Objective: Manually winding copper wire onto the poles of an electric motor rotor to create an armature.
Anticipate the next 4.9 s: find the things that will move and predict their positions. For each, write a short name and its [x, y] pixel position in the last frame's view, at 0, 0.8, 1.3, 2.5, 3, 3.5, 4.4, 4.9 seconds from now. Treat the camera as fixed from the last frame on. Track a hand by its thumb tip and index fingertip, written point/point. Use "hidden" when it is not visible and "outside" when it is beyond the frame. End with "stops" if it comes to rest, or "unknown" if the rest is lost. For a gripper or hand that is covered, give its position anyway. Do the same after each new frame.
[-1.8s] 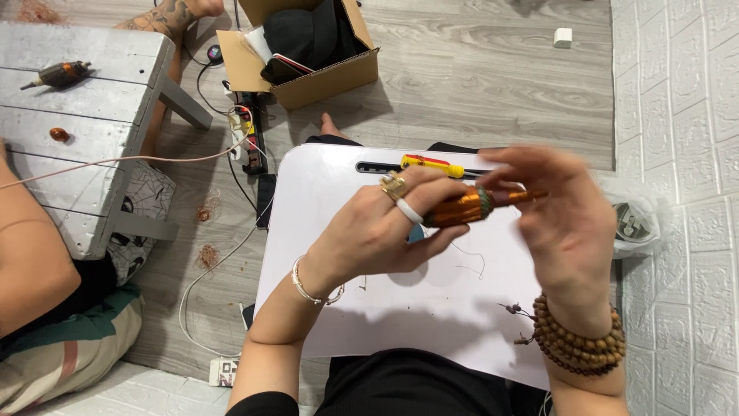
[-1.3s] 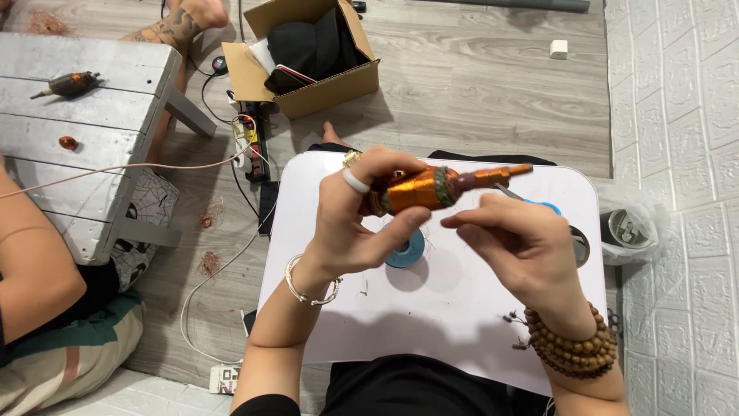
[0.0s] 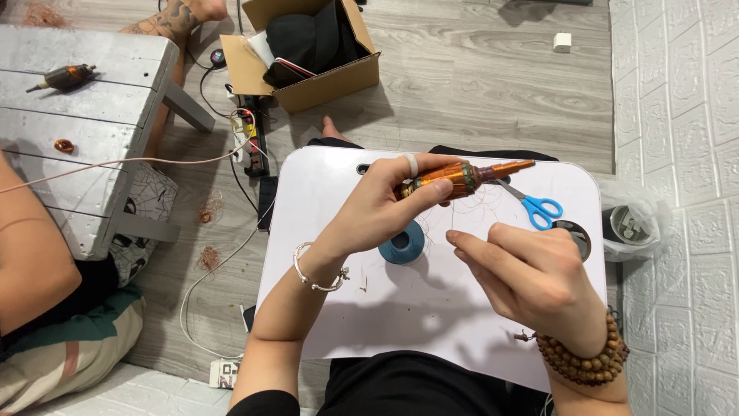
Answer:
copper-wound motor rotor: [445, 181] [459, 209] [458, 226] [461, 261] [469, 268] [471, 252] [466, 239] [473, 252]
left hand: [448, 192]/[463, 167] [460, 205]/[473, 202] [461, 252]/[468, 224] [451, 283]/[468, 258] [462, 289]/[473, 250] [468, 267]/[478, 232] [469, 255]/[470, 207] [460, 262]/[474, 223]
right hand: [462, 247]/[452, 238] [477, 256]/[472, 249] [493, 249]/[487, 234] [486, 233]/[485, 221] [488, 240]/[486, 234] [492, 227]/[491, 226] [497, 204]/[485, 206] [498, 233]/[492, 229]

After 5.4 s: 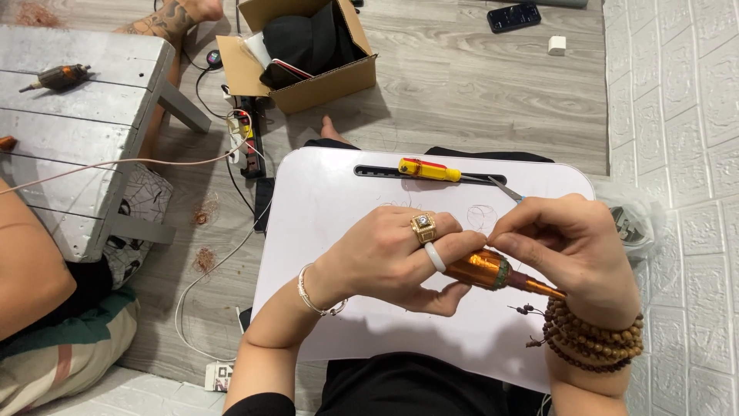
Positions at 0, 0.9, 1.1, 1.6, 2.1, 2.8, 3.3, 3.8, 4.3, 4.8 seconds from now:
copper-wound motor rotor: [477, 267] [456, 220] [441, 179] [442, 179] [446, 230] [450, 244] [455, 250] [461, 261] [468, 271] [443, 191]
left hand: [464, 274]/[481, 235] [452, 241]/[463, 190] [445, 207]/[446, 150] [439, 204]/[445, 151] [441, 252]/[451, 209] [438, 263]/[457, 222] [440, 262]/[454, 227] [444, 264]/[452, 243] [451, 264]/[480, 245] [432, 218]/[443, 164]
right hand: [500, 244]/[499, 244] [483, 219]/[468, 210] [466, 217]/[458, 206] [458, 233]/[457, 234] [463, 229]/[463, 230] [470, 235]/[473, 234] [475, 238]/[478, 235] [476, 243]/[479, 243] [473, 242]/[477, 244] [454, 224]/[452, 218]

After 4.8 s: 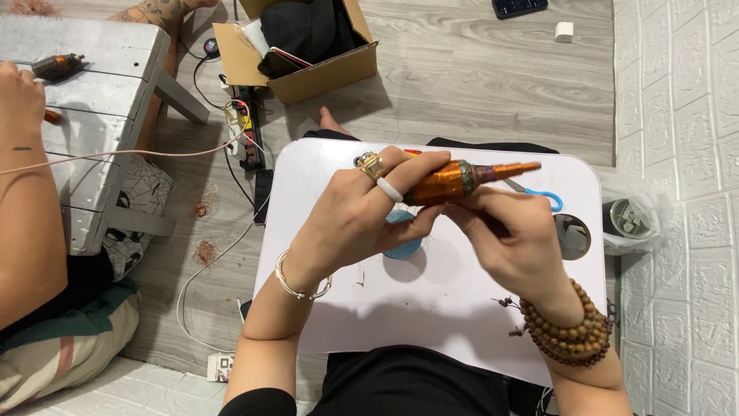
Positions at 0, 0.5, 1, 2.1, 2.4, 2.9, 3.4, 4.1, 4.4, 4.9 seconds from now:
copper-wound motor rotor: [442, 181] [449, 202] [442, 198] [451, 231] [454, 232] [458, 241] [466, 266] [457, 209] [458, 199] [460, 173]
left hand: [431, 209]/[442, 153] [434, 221]/[449, 172] [430, 220]/[442, 171] [443, 250]/[451, 215] [445, 255]/[453, 214] [448, 258]/[453, 216] [450, 268]/[460, 242] [439, 222]/[472, 194] [436, 214]/[481, 179] [441, 190]/[451, 107]
right hand: [454, 215]/[452, 209] [461, 234]/[469, 235] [459, 255]/[458, 250] [467, 224]/[472, 224] [473, 218]/[479, 219] [479, 228]/[479, 225] [477, 243]/[479, 244] [483, 202]/[474, 202] [479, 201]/[481, 200] [469, 195]/[480, 198]

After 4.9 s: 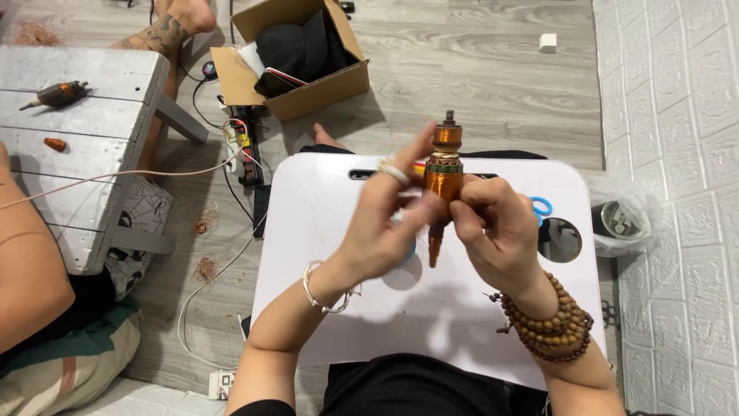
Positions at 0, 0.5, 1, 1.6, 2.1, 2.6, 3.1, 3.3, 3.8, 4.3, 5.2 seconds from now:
copper-wound motor rotor: [443, 187] [447, 173] [440, 188] [442, 192] [451, 187] [445, 189] [445, 194] [453, 179] [444, 178] [447, 182] [450, 172]
left hand: [427, 204]/[432, 128] [450, 209]/[450, 118] [433, 220]/[445, 126] [434, 224]/[451, 137] [432, 211]/[466, 124] [440, 224]/[461, 140] [432, 223]/[459, 137] [446, 215]/[459, 117] [441, 213]/[465, 131] [429, 210]/[462, 127] [438, 204]/[463, 130]
right hand: [454, 208]/[463, 210] [462, 193]/[473, 187] [457, 205]/[475, 202] [466, 203]/[483, 202] [468, 204]/[480, 191] [459, 207]/[476, 193] [467, 204]/[473, 208] [474, 194]/[485, 185] [463, 191]/[478, 185] [466, 194]/[474, 200] [463, 192]/[481, 186]

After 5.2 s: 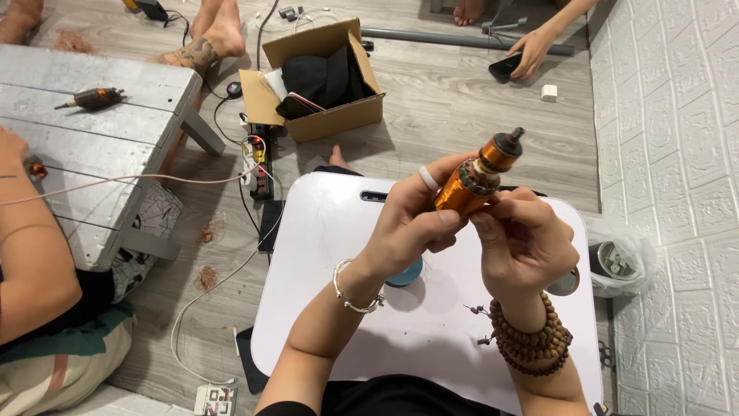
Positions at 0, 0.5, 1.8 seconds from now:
left hand: [453, 221]/[478, 157] [455, 202]/[474, 137] [459, 222]/[481, 157]

